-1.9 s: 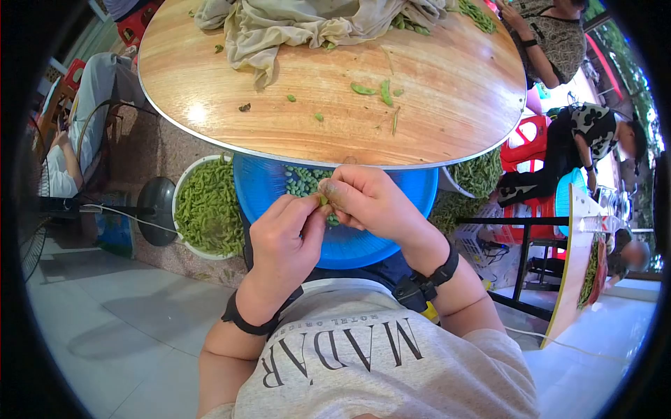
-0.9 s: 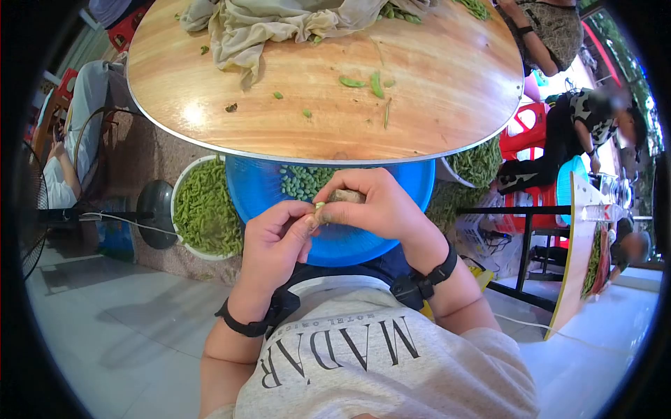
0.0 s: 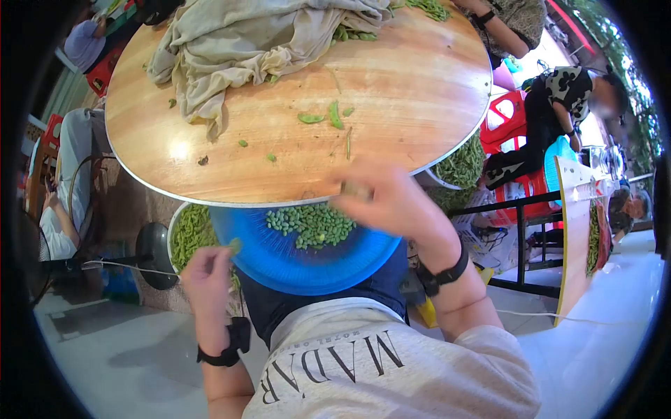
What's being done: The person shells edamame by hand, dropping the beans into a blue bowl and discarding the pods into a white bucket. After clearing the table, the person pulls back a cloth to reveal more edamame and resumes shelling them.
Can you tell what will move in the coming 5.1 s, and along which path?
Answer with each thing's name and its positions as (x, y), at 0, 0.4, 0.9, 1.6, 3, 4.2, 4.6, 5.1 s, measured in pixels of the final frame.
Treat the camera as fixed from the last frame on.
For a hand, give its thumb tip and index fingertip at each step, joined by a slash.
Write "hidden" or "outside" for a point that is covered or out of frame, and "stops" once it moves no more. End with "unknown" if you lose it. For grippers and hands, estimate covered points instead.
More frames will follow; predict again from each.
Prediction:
green edamame pod: (335, 114) (338, 104) (312, 216) (308, 236) hidden hidden hidden hidden
beige cloth: (252, 44) (252, 44) (252, 44) (252, 44) (252, 44) (252, 44) (252, 44) outside
left hand: (226, 253)/(226, 253) (181, 253)/(177, 234) (311, 231)/(307, 212) (304, 244)/(304, 232) (204, 278)/(195, 263) (170, 274)/(154, 265) (150, 225)/(132, 200) (259, 47)/(259, 43)
right hand: (342, 202)/(335, 185) (348, 122)/(355, 119) (333, 193)/(330, 211) (310, 231)/(315, 247) (414, 212)/(413, 201) (433, 141)/(431, 133) (239, 219)/(245, 212) (361, 73)/(364, 68)

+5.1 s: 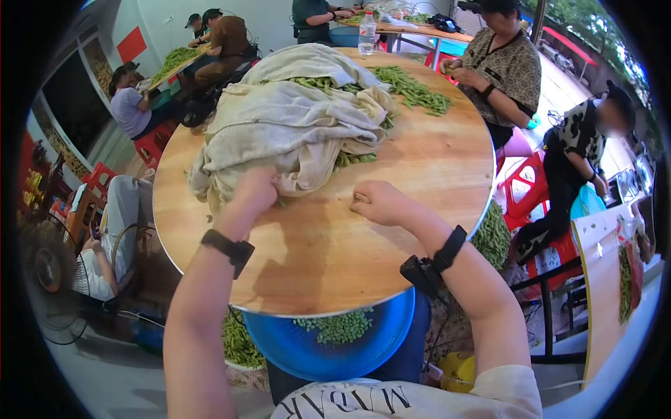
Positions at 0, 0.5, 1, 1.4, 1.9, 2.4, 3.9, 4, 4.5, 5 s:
beige cloth: (288, 120) (291, 103) (274, 109) (279, 133) stops
heap of edamame pods: hidden (285, 164) (265, 175) (269, 186) (285, 199) (324, 221) (337, 220) stops
green edamame pod: hidden hidden hidden hidden hidden hidden (265, 248) (264, 246) (301, 320) (297, 338)
left hand: (272, 184)/(272, 179) (225, 123)/(213, 106) (237, 172)/(229, 164) (249, 196)/(237, 167) (243, 239)/(216, 189) (328, 246)/(312, 185) (252, 244)/(250, 233) (261, 252)/(256, 241) (304, 326)/(301, 312) (291, 337)/(292, 333)
right hand: (352, 207)/(357, 199) (317, 123)/(317, 118) (280, 143)/(283, 134) (292, 165)/(280, 158) (326, 175)/(317, 166) (340, 205)/(333, 195) (337, 274)/(326, 261) (340, 280)/(332, 263) (312, 322)/(314, 314) (309, 345)/(310, 340)

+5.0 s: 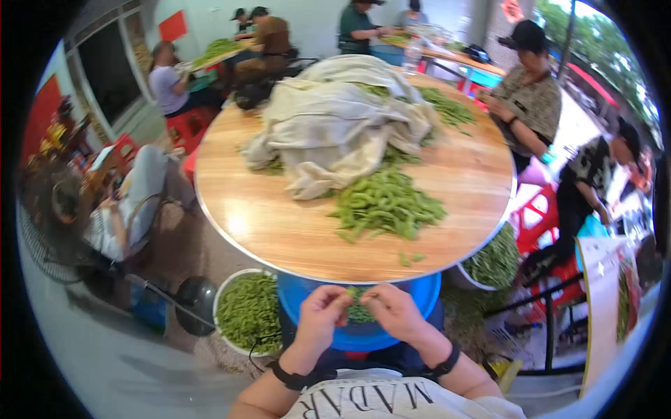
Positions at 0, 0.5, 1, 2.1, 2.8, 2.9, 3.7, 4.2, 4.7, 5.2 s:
green edamame pod: (353, 296) (344, 304) (359, 303) (361, 301) (355, 311) (358, 312) hidden hidden hidden hidden
small green edamame pod: (418, 258) (418, 258) (418, 258) (418, 258) (418, 258) (418, 258) (418, 258) (390, 275) (346, 300) (345, 311)
left hand: (346, 297)/(346, 294) (341, 309)/(345, 305) (352, 307)/(353, 302) (352, 300)/(353, 293) (351, 307)/(358, 314) (352, 309)/(360, 315) (274, 310)/(272, 298) (363, 289)/(366, 275) (341, 301)/(345, 290) (342, 314)/(340, 307)
right hand: (364, 303)/(364, 300) (358, 292)/(358, 310) (364, 298)/(361, 307) (367, 291)/(363, 304) (357, 316)/(364, 310) (362, 316)/(366, 311) (405, 289)/(404, 283) (395, 275)/(392, 273) (368, 293)/(362, 297) (348, 295)/(349, 315)

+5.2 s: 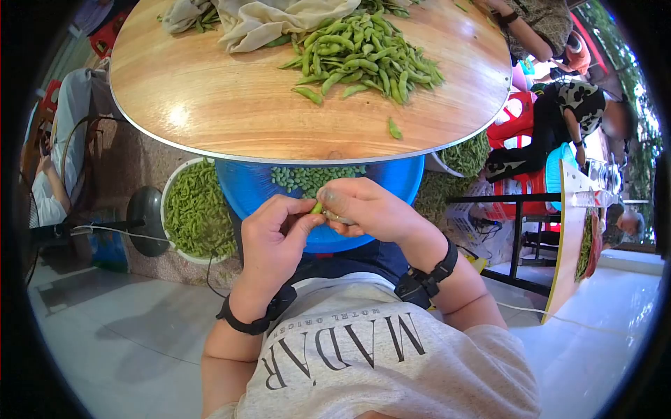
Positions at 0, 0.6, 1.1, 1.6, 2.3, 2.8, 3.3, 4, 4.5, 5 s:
small green edamame pod: (318, 208) (321, 210) (328, 198) hidden hidden hidden hidden hidden hidden hidden
green edamame pod: (308, 94) (308, 94) (308, 94) (308, 94) (308, 94) (341, 130) (337, 191) stops
left hand: (315, 216)/(311, 206) (310, 202)/(314, 207) (322, 193)/(324, 194) (179, 208)/(177, 205) (277, 122)/(284, 104) (334, 138)/(335, 140) (331, 209)/(327, 199) (330, 208)/(325, 201) (327, 204)/(327, 199) (324, 195)/(329, 200)
right hand: (325, 188)/(326, 218) (327, 211)/(335, 210) (335, 197)/(332, 196) (321, 205)/(320, 202) (341, 213)/(343, 206) (443, 196)/(437, 199) (355, 174)/(348, 204) (343, 177)/(337, 204) (341, 185)/(340, 201) (341, 200)/(343, 202)

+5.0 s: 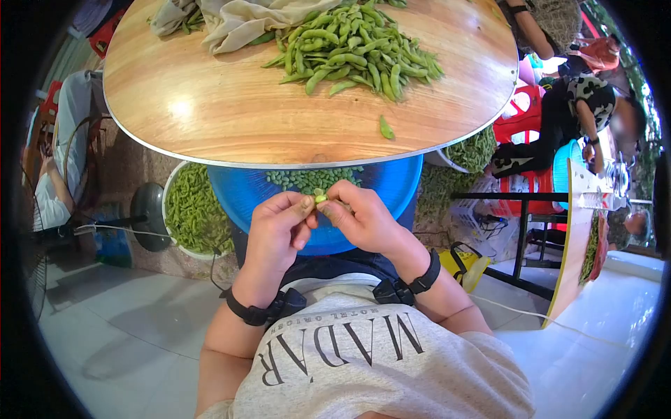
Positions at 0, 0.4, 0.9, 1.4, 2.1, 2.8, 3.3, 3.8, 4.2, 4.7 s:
green edamame pod: (320, 198) (328, 197) (330, 193) (326, 191) (333, 194) (326, 197) (294, 196) hidden hidden hidden
short green edamame pod: (386, 129) (386, 129) (386, 129) (386, 129) (386, 129) (386, 129) (386, 129) (343, 169) hidden hidden
left hand: (307, 200)/(313, 205) (322, 209)/(321, 203) (324, 205)/(324, 203) (314, 197)/(317, 196) (318, 197)/(321, 198) (313, 197)/(316, 203) (283, 197)/(284, 196) (275, 195)/(282, 169) (215, 218)/(216, 204) (239, 197)/(236, 173)
right hand: (324, 205)/(328, 206) (341, 195)/(335, 215) (332, 192)/(329, 209) (332, 199)/(333, 206) (343, 205)/(343, 209) (332, 203)/(326, 192) (364, 217)/(364, 204) (363, 174)/(361, 159) (345, 217)/(341, 209) (398, 74)/(406, 78)

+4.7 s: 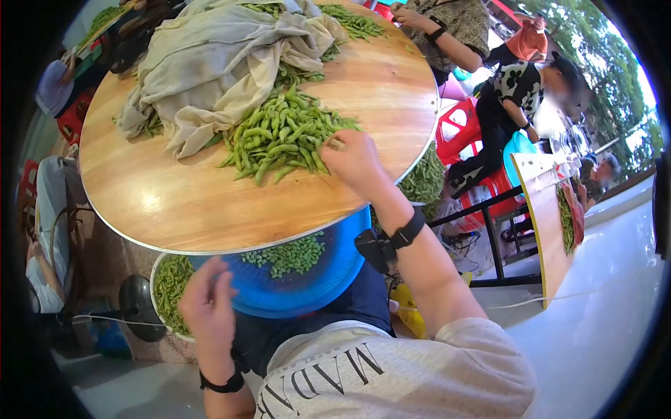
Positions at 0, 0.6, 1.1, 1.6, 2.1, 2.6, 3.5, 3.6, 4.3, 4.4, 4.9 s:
green edamame pod: (330, 144) (297, 222) (279, 251) (268, 259) (286, 273) (283, 267) (285, 267) (266, 273) hidden hidden hidden
left hand: (224, 276)/(217, 258) (296, 235)/(292, 221) (288, 262)/(273, 251) (262, 264)/(269, 266) (277, 269)/(285, 274) (278, 274)/(274, 262) (285, 281)/(278, 256) (256, 286)/(254, 268) (171, 320)/(172, 313) (167, 328)/(167, 321) (195, 221)/(187, 205)
right hand: (324, 149)/(333, 150) (316, 203)/(307, 220) (285, 234)/(291, 258) (272, 255)/(277, 267) (292, 273)/(291, 261) (296, 269)/(296, 258) (296, 273)/(296, 265) (298, 276)/(290, 265) (252, 116)/(251, 113) (251, 120)/(251, 117) (275, 131)/(272, 124)

